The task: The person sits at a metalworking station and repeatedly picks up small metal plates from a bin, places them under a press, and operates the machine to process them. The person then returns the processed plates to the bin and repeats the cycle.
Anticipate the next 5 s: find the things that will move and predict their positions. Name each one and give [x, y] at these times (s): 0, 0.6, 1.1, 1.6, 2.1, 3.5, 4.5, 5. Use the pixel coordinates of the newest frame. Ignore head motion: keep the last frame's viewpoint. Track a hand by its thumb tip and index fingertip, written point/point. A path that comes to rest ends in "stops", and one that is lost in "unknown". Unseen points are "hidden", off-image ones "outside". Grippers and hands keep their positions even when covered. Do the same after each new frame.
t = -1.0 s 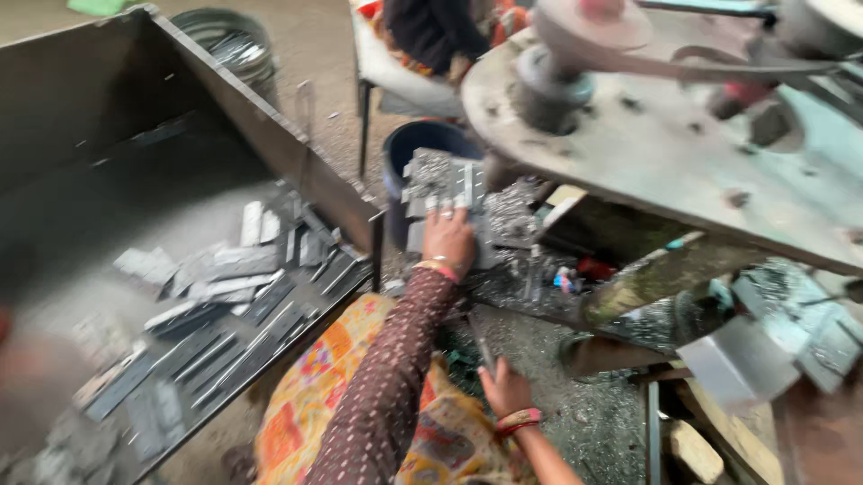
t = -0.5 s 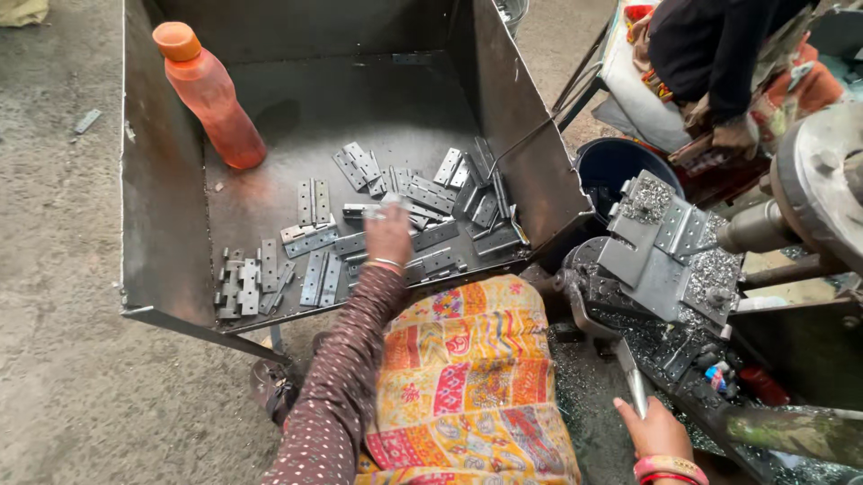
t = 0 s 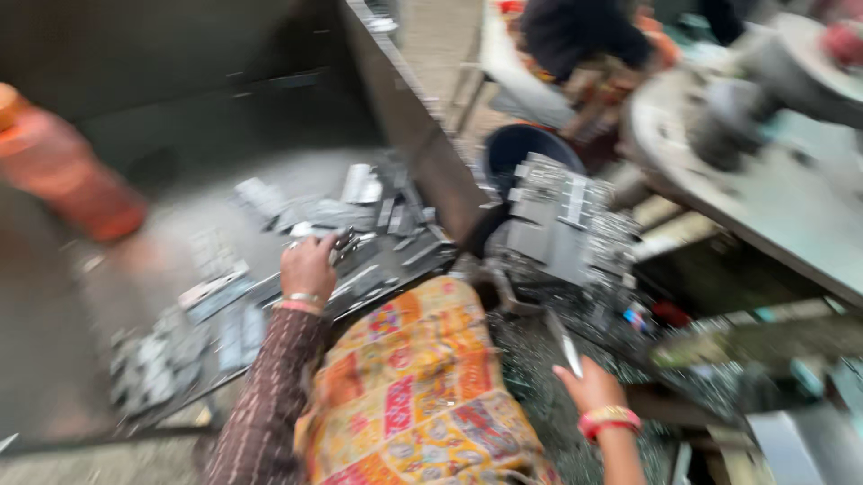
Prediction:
metal machine lever handle: [565, 345] [548, 353] [529, 358] [533, 359] [536, 357] [549, 347] [546, 347] [539, 348]
steel hinge plate: [574, 202] [574, 202] [583, 184] [580, 186] [585, 172] hidden hidden hidden
steel hinge plate: [328, 240] [551, 255] [553, 230] [552, 234] [558, 221] [562, 254] [557, 252] [557, 243]
left hand: [324, 258]/[337, 240] [554, 297]/[545, 268] [550, 262]/[548, 240] [558, 268]/[547, 255] [552, 253]/[544, 255] [550, 297]/[547, 287] [550, 280]/[546, 268] [551, 262]/[546, 253]
right hand: [559, 367]/[576, 371] [538, 371]/[559, 372] [526, 381]/[537, 384] [525, 378]/[543, 381] [530, 377]/[545, 381] [541, 361]/[563, 369] [539, 368]/[559, 373] [534, 372]/[551, 380]

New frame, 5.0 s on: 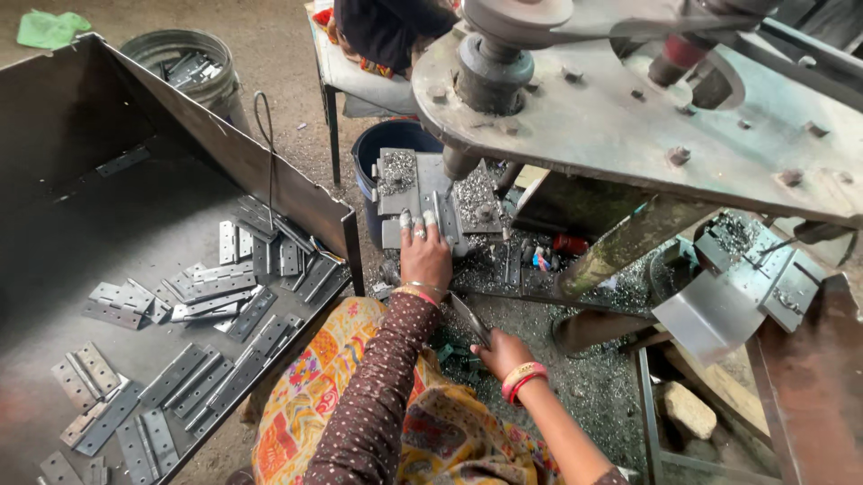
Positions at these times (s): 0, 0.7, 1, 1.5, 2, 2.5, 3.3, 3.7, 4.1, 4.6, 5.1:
metal machine lever handle: [472, 322] [476, 319] [472, 321] [471, 332] [471, 339] [473, 336] [501, 303] [501, 298] [487, 313] [480, 325] [473, 335]
steel hinge plate: [446, 221] [440, 214] [436, 199] [440, 199] [436, 199] [433, 180] [434, 181] [434, 181] [434, 181] [434, 181] [434, 167]
steel hinge plate: [173, 375] [173, 375] [173, 375] [173, 375] [173, 375] [173, 375] [188, 360] [178, 352] [195, 317] [447, 243] [442, 218]
left hand: [442, 242]/[437, 236] [441, 238]/[436, 231] [439, 227]/[435, 220] [443, 229]/[435, 223] [442, 231]/[435, 231] [444, 225]/[440, 227] [192, 365]/[192, 357] [181, 354]/[179, 346] [228, 306]/[206, 297] [456, 270]/[437, 250] [444, 250]/[439, 243]
right hand: [475, 346]/[494, 346] [476, 348]/[494, 345] [474, 348]/[491, 345] [473, 354]/[486, 349] [473, 359]/[489, 356] [473, 353]/[489, 353] [499, 328]/[520, 334] [502, 326]/[523, 332] [488, 337]/[508, 337] [480, 347]/[504, 344] [474, 355]/[488, 355]

